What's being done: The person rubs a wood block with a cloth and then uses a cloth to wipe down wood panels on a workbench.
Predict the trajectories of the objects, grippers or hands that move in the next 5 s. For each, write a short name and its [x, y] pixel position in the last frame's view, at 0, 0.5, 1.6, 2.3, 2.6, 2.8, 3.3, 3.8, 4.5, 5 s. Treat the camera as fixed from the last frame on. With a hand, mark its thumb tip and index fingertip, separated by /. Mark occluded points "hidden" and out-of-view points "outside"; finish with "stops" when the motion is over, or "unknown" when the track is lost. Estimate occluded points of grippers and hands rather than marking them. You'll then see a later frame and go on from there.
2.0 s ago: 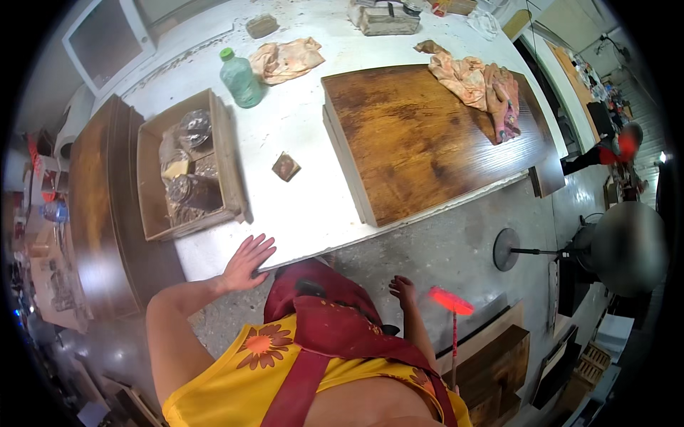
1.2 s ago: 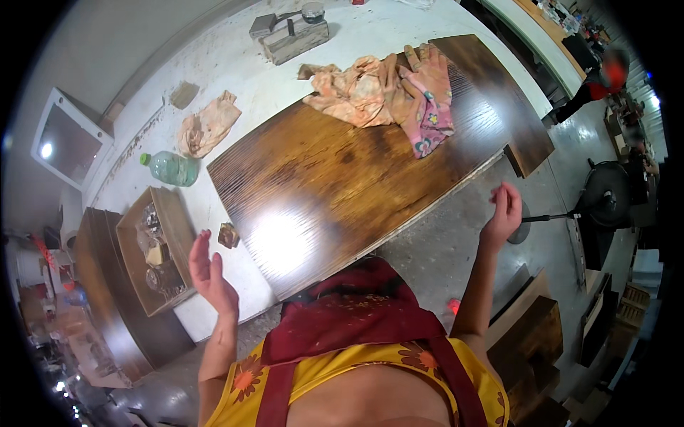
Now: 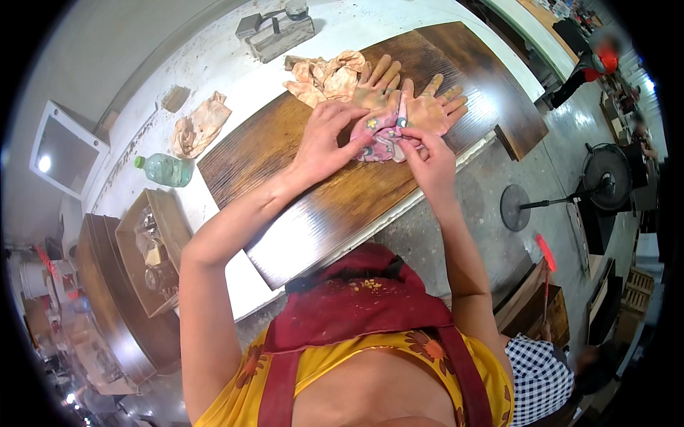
pink floral work glove: [423, 115] [434, 118] [431, 141] [426, 151] [426, 153] [428, 154] [427, 158] [406, 197] stops
left hand: [365, 138]/[365, 112] [363, 140]/[367, 114] [416, 156]/[419, 153] [413, 158]/[414, 160] [411, 157]/[412, 158] [413, 160]/[413, 159] [419, 183]/[423, 174] [418, 176]/[419, 177] [413, 184]/[412, 183] [419, 184]/[420, 185]
right hand: [401, 144]/[405, 132] [443, 135]/[442, 129] [425, 165]/[432, 154] [443, 161]/[434, 156] [455, 165]/[447, 163] [464, 169]/[454, 167] [461, 162]/[450, 160] [477, 161]/[470, 159] [516, 177]/[515, 175] [534, 198]/[529, 193]

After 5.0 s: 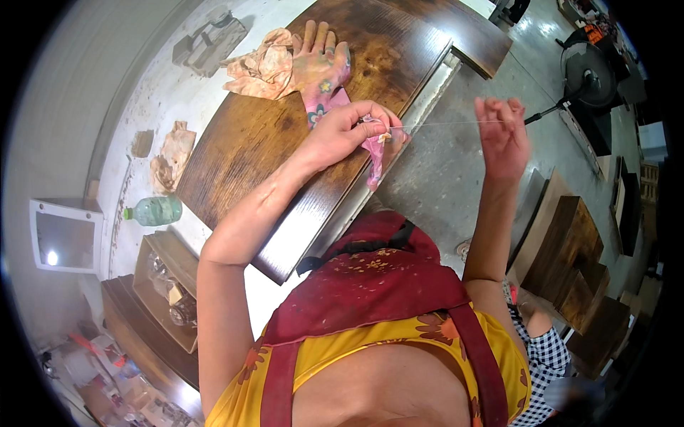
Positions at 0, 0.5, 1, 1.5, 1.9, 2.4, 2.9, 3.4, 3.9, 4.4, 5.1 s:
pink floral work glove: [377, 152] [378, 161] [393, 167] [369, 164] [359, 172] [374, 166] [388, 167] [384, 168] [381, 170] [377, 170] [396, 205]
left hand: [387, 129]/[389, 130] [387, 125]/[398, 128] [386, 123]/[392, 127] [376, 109]/[382, 110] [374, 107]/[380, 113] [372, 105]/[392, 90] [388, 133]/[400, 98] [386, 134]/[402, 99] [377, 127]/[398, 102] [379, 125]/[395, 115] [389, 160]/[405, 149]
right hand: [516, 105]/[510, 102] [435, 113]/[418, 113] [432, 101]/[411, 102] [414, 115]/[402, 109] [397, 129]/[390, 127] [498, 141]/[495, 143] [435, 153]/[442, 145] [401, 149]/[408, 139] [409, 161]/[406, 156] [404, 183]/[394, 169] [401, 200]/[394, 186]

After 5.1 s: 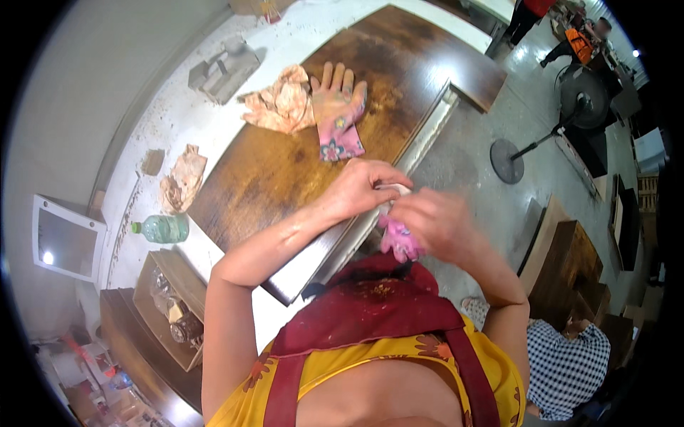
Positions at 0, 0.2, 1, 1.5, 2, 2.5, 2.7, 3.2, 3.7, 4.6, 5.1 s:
pink floral work glove: [398, 233] [392, 199] [389, 206] [406, 205] [289, 206] [300, 240] [308, 243] [397, 222] [394, 234] [403, 268] [421, 239]
left hand: [392, 192]/[406, 182] [380, 176]/[392, 169] [376, 181]/[389, 174] [389, 186]/[409, 181] [243, 210]/[247, 198] [267, 260]/[261, 237] [285, 241]/[280, 214] [398, 209]/[412, 183] [398, 270]/[403, 248] [393, 277]/[404, 263] [412, 245]/[422, 238]
right hand: [403, 228]/[396, 215] [403, 240]/[396, 230] [415, 247]/[407, 240] [430, 210]/[431, 172] [359, 183]/[352, 180] [341, 245]/[329, 233] [348, 230]/[345, 218] [404, 216]/[413, 216] [394, 239]/[393, 237] [408, 261]/[406, 260] [424, 234]/[422, 233]

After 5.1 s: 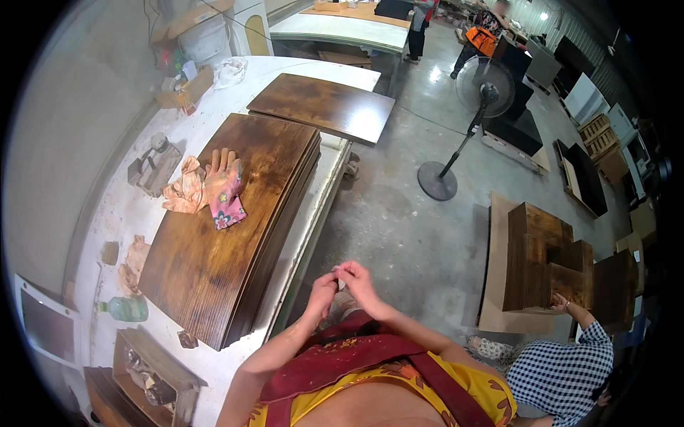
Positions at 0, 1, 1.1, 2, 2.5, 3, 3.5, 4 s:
pink floral work glove: [339, 278] [328, 245] [331, 246] [341, 246] [331, 240] [326, 234] [343, 264] [340, 277]
left hand: [334, 285]/[343, 276] [321, 249]/[333, 238] [325, 250]/[334, 239] [335, 237]/[354, 234] [338, 232]/[338, 223] [310, 205]/[336, 192] [362, 260]/[392, 237] [335, 294]/[379, 266]
right hand: [337, 271]/[336, 271] [319, 268]/[320, 266] [318, 264]/[318, 262] [315, 266]/[317, 263] [315, 268]/[317, 264] [339, 270]/[334, 268] [349, 273]/[337, 269] [353, 279]/[343, 290]

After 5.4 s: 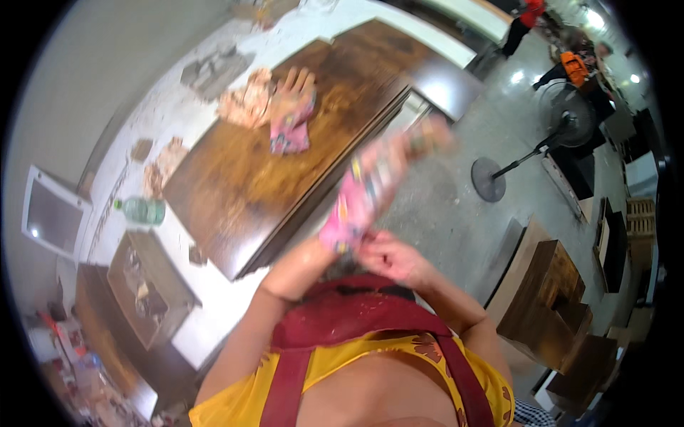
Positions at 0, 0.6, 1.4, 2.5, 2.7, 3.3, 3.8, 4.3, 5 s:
pink floral work glove: [372, 181] [364, 160] [297, 172] [273, 204] [321, 214] [345, 243] [345, 245] [345, 242] [356, 251]
pink floral work glove: [292, 110] [292, 110] [292, 110] [322, 125] [401, 191] [379, 234] [362, 231] [360, 222] [377, 214]
left hand: [407, 154]/[433, 133] [357, 119]/[377, 110] [268, 122]/[280, 102] [275, 160]/[284, 142] [352, 185]/[357, 171] [374, 229]/[373, 222] [365, 225]/[366, 226] [365, 218]/[367, 219] [375, 242]/[376, 237]
right hand: [369, 244]/[361, 238] [374, 213]/[378, 207] [318, 242]/[326, 223] [363, 143]/[361, 133] [435, 175]/[433, 165] [388, 226]/[387, 220] [375, 235]/[371, 216] [376, 245]/[370, 231] [389, 234]/[382, 226]

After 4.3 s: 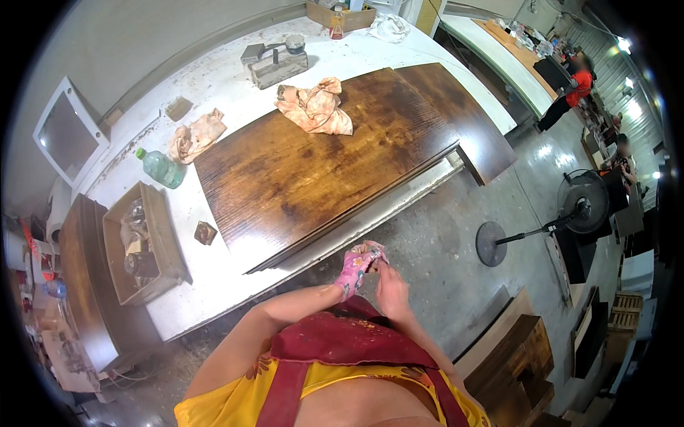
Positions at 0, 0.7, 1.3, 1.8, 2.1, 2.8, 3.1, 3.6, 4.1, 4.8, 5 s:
pink floral work glove: [355, 267] [361, 278] [378, 286] [384, 281] [377, 288] [388, 280] [379, 285] [375, 280] [368, 265] [360, 271] [364, 262]
pink floral work glove: [377, 253] [394, 250] [410, 244] [381, 255] [397, 258] [405, 255] [407, 258] [405, 255] [405, 259] [398, 265] [397, 264]
left hand: [380, 250]/[381, 252] [382, 275]/[384, 270] [405, 284]/[405, 279] [404, 279]/[405, 277] [400, 287]/[402, 284] [372, 294]/[380, 292] [401, 289]/[402, 288] [399, 276]/[399, 277] [394, 264]/[399, 257] [389, 272]/[388, 268] [391, 270]/[389, 264]
right hand: [382, 277]/[381, 263] [396, 271]/[392, 262] [418, 260]/[412, 244] [395, 267]/[389, 257] [400, 246]/[381, 235] [403, 243]/[388, 235] [415, 246]/[405, 231] [394, 245]/[391, 242] [375, 270]/[373, 261] [397, 251]/[368, 253] [386, 246]/[366, 255]

